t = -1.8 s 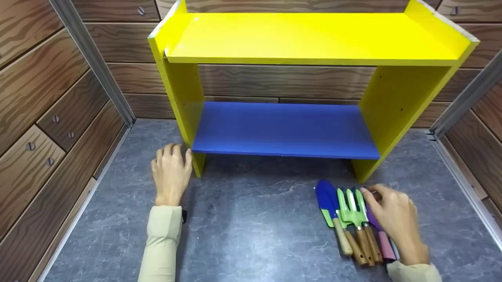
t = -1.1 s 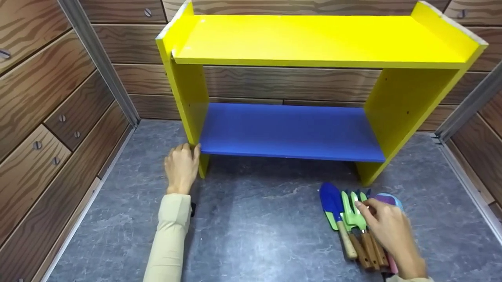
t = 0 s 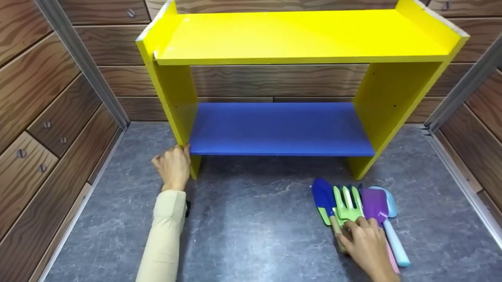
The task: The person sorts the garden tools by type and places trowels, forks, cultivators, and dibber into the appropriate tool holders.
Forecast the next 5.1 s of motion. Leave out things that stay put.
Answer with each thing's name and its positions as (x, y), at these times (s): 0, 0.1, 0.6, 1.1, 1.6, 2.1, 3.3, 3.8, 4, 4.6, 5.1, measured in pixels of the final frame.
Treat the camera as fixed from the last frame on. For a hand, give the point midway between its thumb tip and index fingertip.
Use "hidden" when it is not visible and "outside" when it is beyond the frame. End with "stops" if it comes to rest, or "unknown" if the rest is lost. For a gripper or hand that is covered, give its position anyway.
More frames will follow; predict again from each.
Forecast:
blue trowel with light wooden handle: (329, 212) (329, 212) (330, 212) (329, 215) (329, 213) (331, 208) (313, 191) (300, 184) (296, 181) (287, 176) (279, 170)
right hand: (345, 232) (344, 235) (343, 234) (347, 236) (348, 231) (349, 227) (332, 208) (318, 201) (315, 197) (305, 192) (298, 184)

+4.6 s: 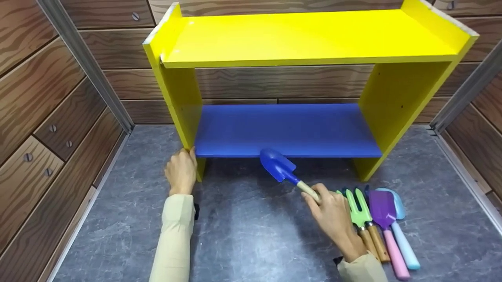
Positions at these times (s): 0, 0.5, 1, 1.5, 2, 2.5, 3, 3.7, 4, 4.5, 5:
blue trowel with light wooden handle: (293, 179) (286, 172) (275, 162) (261, 156) (251, 147) (238, 140) (227, 132) (220, 129) stops
right hand: (313, 194) (305, 186) (294, 177) (276, 178) (261, 172) (246, 163) (232, 156) (221, 150) (226, 150) (237, 154) (250, 162)

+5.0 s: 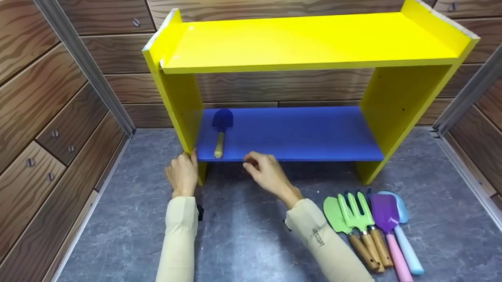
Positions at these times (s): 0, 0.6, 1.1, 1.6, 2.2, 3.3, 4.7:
right hand: (251, 166) (263, 172) (275, 176) (285, 179) (300, 186) (326, 205) (356, 234)

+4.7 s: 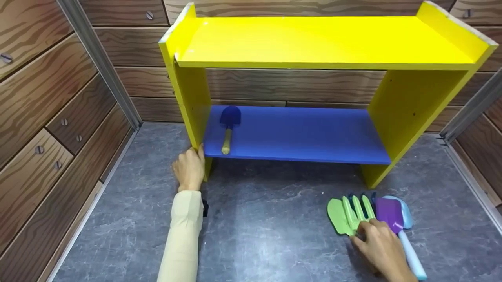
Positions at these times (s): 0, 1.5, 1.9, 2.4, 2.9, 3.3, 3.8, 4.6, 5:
green trowel with brown wooden handle: (350, 233) (350, 220) (348, 221) (348, 218) (347, 217) (344, 213) (343, 207) (340, 201) (337, 197)
right hand: (359, 237) (359, 232) (359, 229) (358, 226) (358, 224) (355, 219) (353, 216) (348, 208) (346, 205)

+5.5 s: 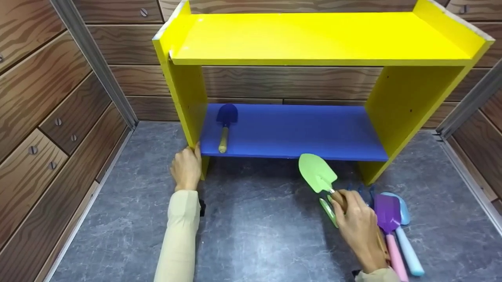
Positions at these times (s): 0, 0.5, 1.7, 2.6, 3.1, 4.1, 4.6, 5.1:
green trowel with brown wooden handle: (330, 190) (324, 182) (303, 154) (293, 137) (288, 130) stops
right hand: (340, 197) (339, 191) (318, 173) (302, 157) (295, 149) (304, 157) (311, 167) (316, 177)

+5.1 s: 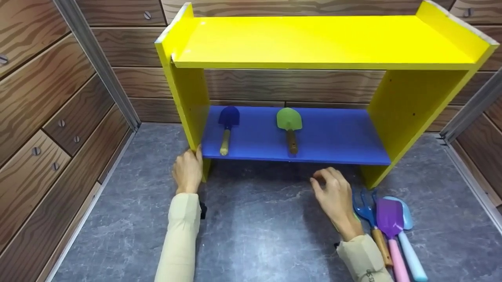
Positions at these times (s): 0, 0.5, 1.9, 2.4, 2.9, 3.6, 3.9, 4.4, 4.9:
green garden fork with wooden handle: (351, 225) (351, 225) (351, 225) (351, 225) (351, 225) (353, 229) (354, 229) (358, 221) (361, 212)
right hand: (318, 180) (325, 189) (344, 213) (350, 221) (355, 230) (359, 236) (359, 238) (363, 230) (367, 221)

